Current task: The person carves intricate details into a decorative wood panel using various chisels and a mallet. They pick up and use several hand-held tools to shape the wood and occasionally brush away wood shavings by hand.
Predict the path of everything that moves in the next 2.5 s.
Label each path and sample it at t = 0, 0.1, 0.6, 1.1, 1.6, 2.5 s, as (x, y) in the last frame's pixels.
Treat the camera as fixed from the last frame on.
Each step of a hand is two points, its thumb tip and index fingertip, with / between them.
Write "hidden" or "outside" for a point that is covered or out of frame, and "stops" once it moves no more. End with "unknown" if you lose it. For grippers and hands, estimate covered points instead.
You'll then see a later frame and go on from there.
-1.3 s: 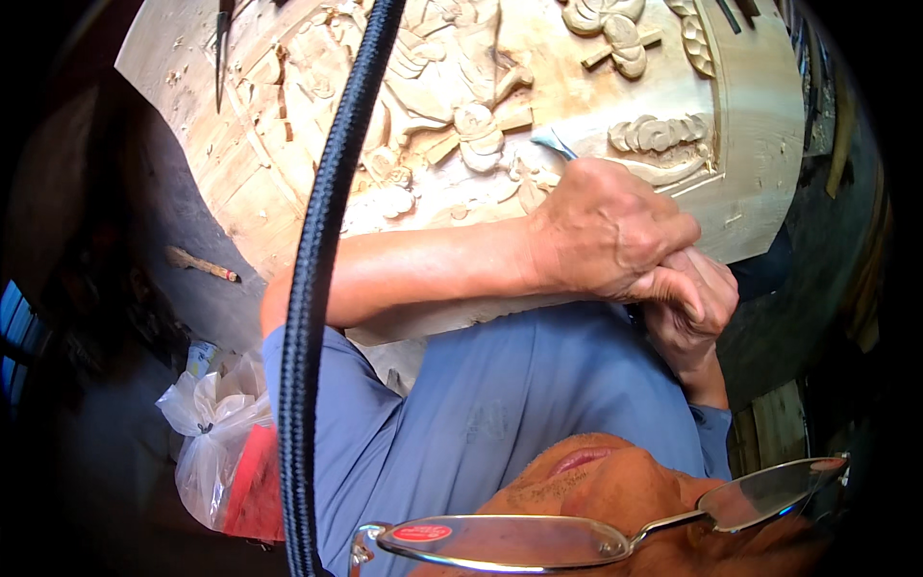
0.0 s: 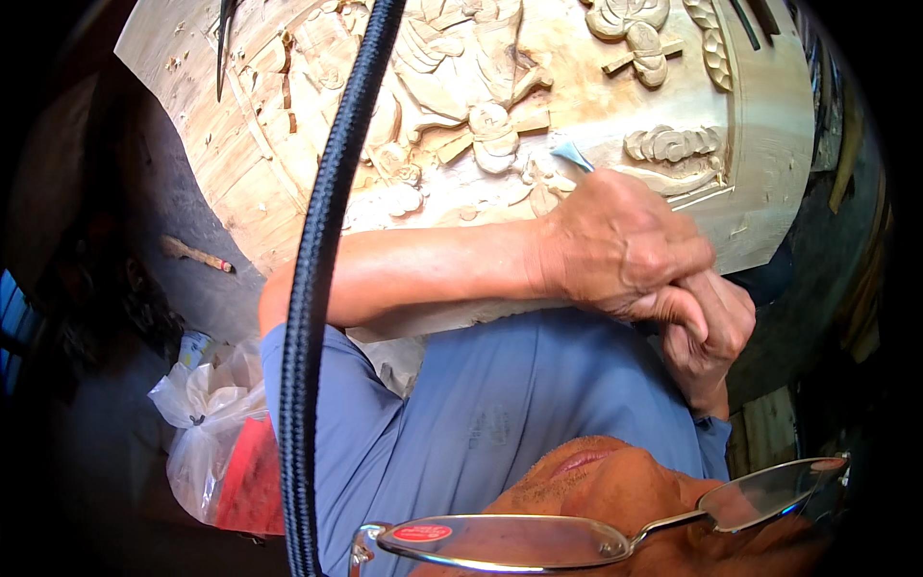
left hand: (695, 339)/(693, 261) (696, 341)/(694, 263) (699, 320)/(690, 253) (707, 313)/(713, 226) (689, 343)/(696, 255) (705, 330)/(692, 258)
right hand: (657, 280)/(669, 258) (662, 280)/(669, 259) (662, 282)/(659, 275) (685, 315)/(679, 256) (650, 278)/(658, 269) (660, 278)/(667, 279)

